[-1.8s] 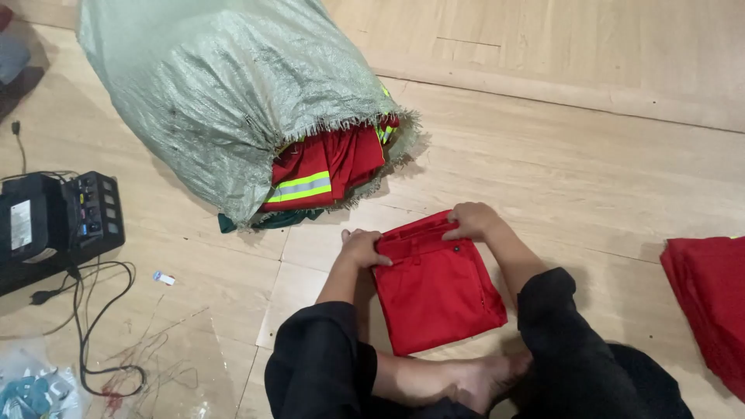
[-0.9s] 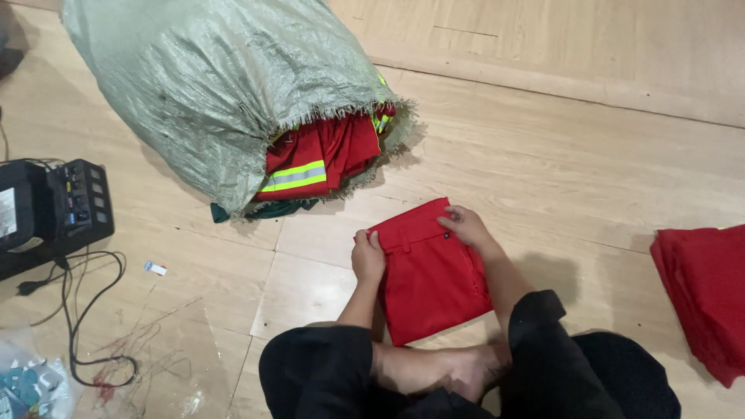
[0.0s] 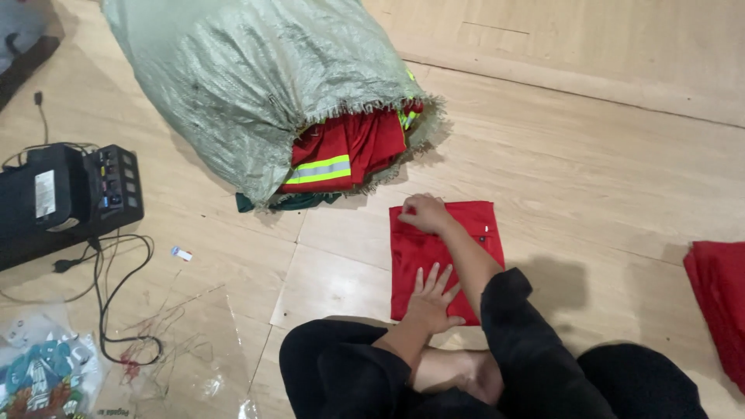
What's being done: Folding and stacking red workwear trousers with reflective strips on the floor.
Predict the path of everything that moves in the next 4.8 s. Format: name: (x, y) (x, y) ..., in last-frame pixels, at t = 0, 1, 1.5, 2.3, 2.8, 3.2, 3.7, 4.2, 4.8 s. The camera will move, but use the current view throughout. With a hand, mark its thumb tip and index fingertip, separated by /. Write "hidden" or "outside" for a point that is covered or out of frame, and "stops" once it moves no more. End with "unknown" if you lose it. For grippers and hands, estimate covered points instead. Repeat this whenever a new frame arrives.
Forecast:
red work trousers with reflective strips: (447, 262) (444, 259) (443, 258) (443, 259) (449, 258) (443, 259) (457, 275) (564, 259) outside
left hand: (467, 319)/(459, 283) (438, 279)/(426, 236) (438, 261)/(437, 235) (436, 251)/(423, 227) (450, 295)/(453, 271) (407, 274)/(387, 254) (432, 286)/(416, 278) (534, 277)/(517, 255) (503, 313)/(491, 293)
right hand: (398, 217)/(404, 212) (420, 263)/(421, 229) (438, 246)/(438, 235) (455, 246)/(464, 223) (437, 294)/(441, 268) (482, 289)/(499, 268) (477, 308)/(490, 284) (597, 305)/(610, 285) outside

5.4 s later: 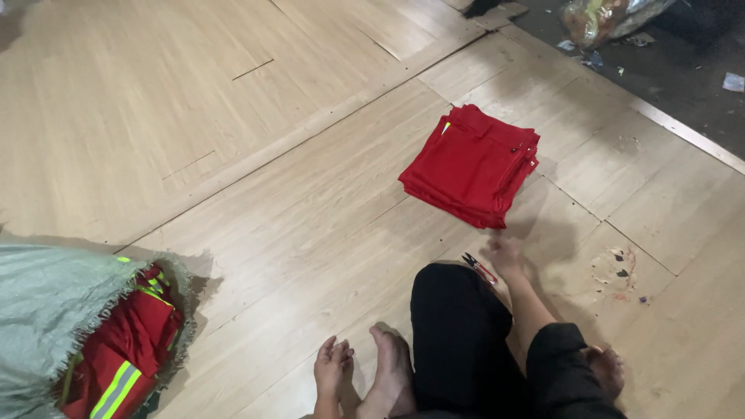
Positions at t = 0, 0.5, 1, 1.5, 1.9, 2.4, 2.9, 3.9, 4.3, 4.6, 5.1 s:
red work trousers with reflective strips: (119, 358) (119, 358) (119, 358) (119, 358) (119, 358) (119, 358) (119, 358) (119, 358) (127, 352) (130, 385) (305, 320)
red-handled thread snips: (481, 269) (495, 253) (488, 255) stops
left hand: (339, 343)/(335, 337) (338, 348)/(338, 339) outside/(400, 396) (386, 384)/(376, 348) (401, 399)/(386, 354) (403, 402)/(389, 353) outside (157, 398)/(133, 386) (136, 385)/(135, 378) (176, 394)/(177, 388) (337, 368)/(335, 361)
right hand: (480, 249)/(488, 247) (450, 251)/(454, 238) (382, 285)/(381, 269) (383, 290)/(381, 277) (382, 291)/(381, 277) (383, 291)/(382, 277) (384, 288)/(383, 276) (396, 283)/(395, 279) (387, 284)/(392, 276) (390, 283)/(393, 277) (378, 294)/(380, 281)

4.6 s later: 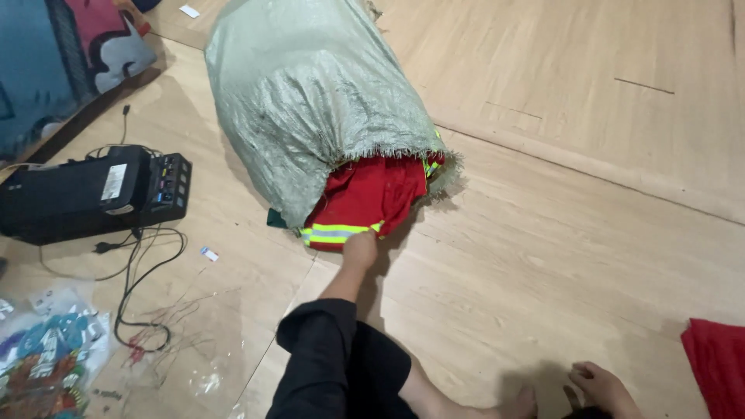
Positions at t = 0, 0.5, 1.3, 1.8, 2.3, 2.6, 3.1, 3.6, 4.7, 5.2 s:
red work trousers with reflective strips: (361, 207) (485, 311) (503, 313) (500, 319) (494, 328) (477, 331) (452, 319) (444, 317) (449, 304) (442, 308)
left hand: (368, 241)/(370, 238) (462, 364)/(464, 357) (470, 317)/(470, 308) (482, 291)/(477, 292) (449, 317)/(439, 294) (432, 306)/(422, 300) (420, 304)/(407, 290) (443, 308)/(427, 309) (387, 285)/(391, 276) (394, 290)/(385, 285)
right hand: (568, 373)/(571, 371) (553, 368)/(560, 361) (525, 354)/(529, 338) (524, 371)/(526, 354) (484, 356)/(483, 330) (483, 354)/(478, 333) (525, 345)/(532, 326) (448, 377)/(441, 356) (558, 336)/(561, 333) (558, 343)/(573, 341)

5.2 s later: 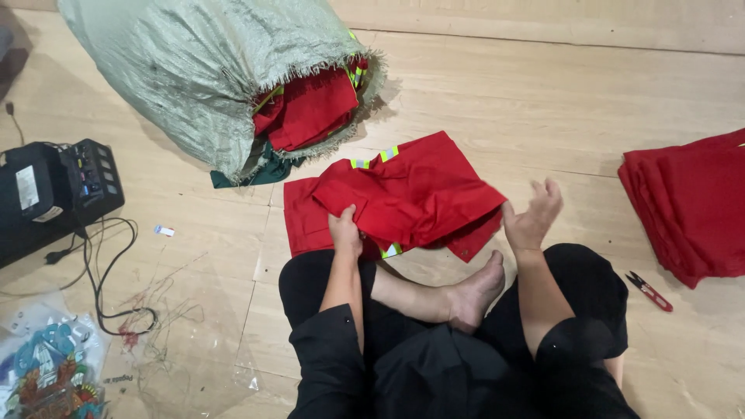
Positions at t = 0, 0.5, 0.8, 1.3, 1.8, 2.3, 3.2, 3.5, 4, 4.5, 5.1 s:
red work trousers with reflective strips: (398, 203) (401, 201) (407, 201) (409, 198) (422, 188) (427, 188) (418, 188) (419, 187) (489, 194) (487, 192) (478, 193)
left hand: (352, 201)/(343, 200) (334, 200)/(342, 211) (325, 197)/(333, 199) (334, 195)/(340, 195) (374, 194)/(352, 181) (411, 240)/(408, 216) (407, 254)/(400, 219) (400, 250)/(399, 218) (394, 222)/(380, 208) (378, 218)/(372, 213) (364, 193)/(361, 196)
right hand: (509, 201)/(519, 194) (500, 204)/(503, 203) (526, 198)/(528, 196) (532, 197)/(532, 195) (547, 196)/(554, 194) (539, 198)/(572, 206) (462, 232)/(477, 205) (495, 209)/(501, 192) (590, 203)/(638, 216) (549, 198)/(564, 181) (520, 210)/(515, 209)

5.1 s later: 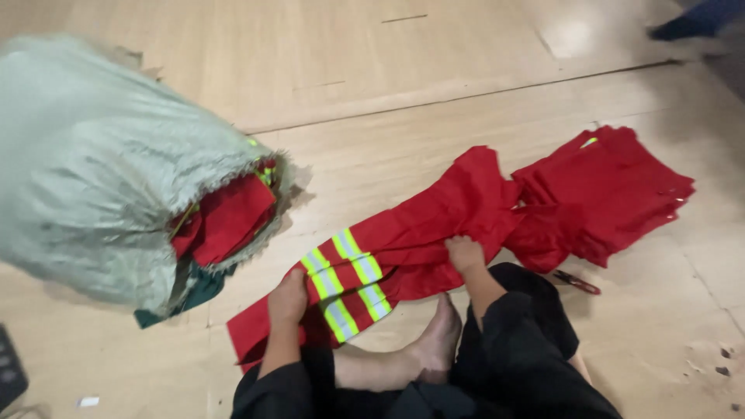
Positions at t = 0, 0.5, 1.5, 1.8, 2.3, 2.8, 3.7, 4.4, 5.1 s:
red work trousers with reflective strips: (410, 244) (415, 247) (430, 249) (427, 247) (425, 244) (426, 244) (423, 251) stops
left hand: (304, 280)/(303, 284) (292, 309)/(289, 310) (329, 323)/(304, 312) (321, 315)/(300, 297) (314, 310)/(283, 297) (276, 311)/(273, 307) (265, 295)/(245, 291) (278, 313)/(268, 296) (308, 314)/(305, 296)
right hand: (453, 247)/(449, 246) (479, 229)/(481, 229) (501, 236)/(499, 231) (499, 236)/(498, 231) (498, 235)/(498, 230) (498, 236)/(497, 231) (515, 227)/(513, 218) (504, 188)/(501, 179) (533, 231)/(530, 224)

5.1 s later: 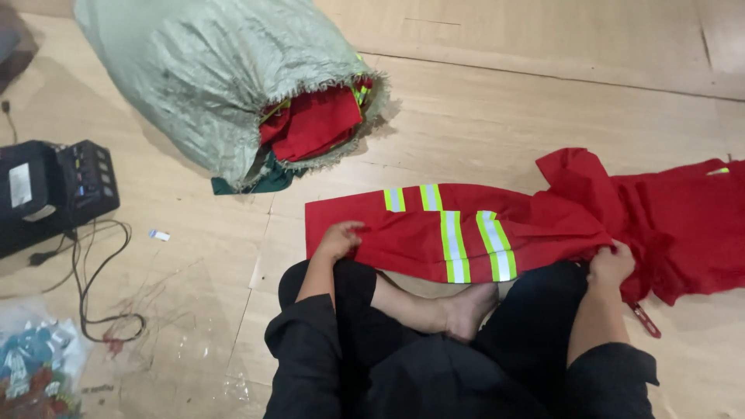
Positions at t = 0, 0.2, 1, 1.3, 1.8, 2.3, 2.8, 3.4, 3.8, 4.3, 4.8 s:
left hand: (360, 240)/(362, 225) (343, 221)/(351, 215) (360, 239)/(356, 222) (358, 243)/(352, 228) (342, 218)/(338, 209) (346, 223)/(343, 215) (345, 225)/(341, 216) (342, 222)/(339, 214) (340, 225)/(337, 219) (339, 227)/(339, 223) (337, 221)/(336, 217)
right hand: (609, 246)/(608, 238) (607, 246)/(608, 237) (422, 235)/(422, 228) (375, 239)/(377, 239) (503, 218)/(497, 223) (551, 254)/(557, 240) (378, 240)/(378, 232) (430, 236)/(429, 235) (412, 250)/(411, 247) (410, 244)/(415, 245) (460, 224)/(455, 225)

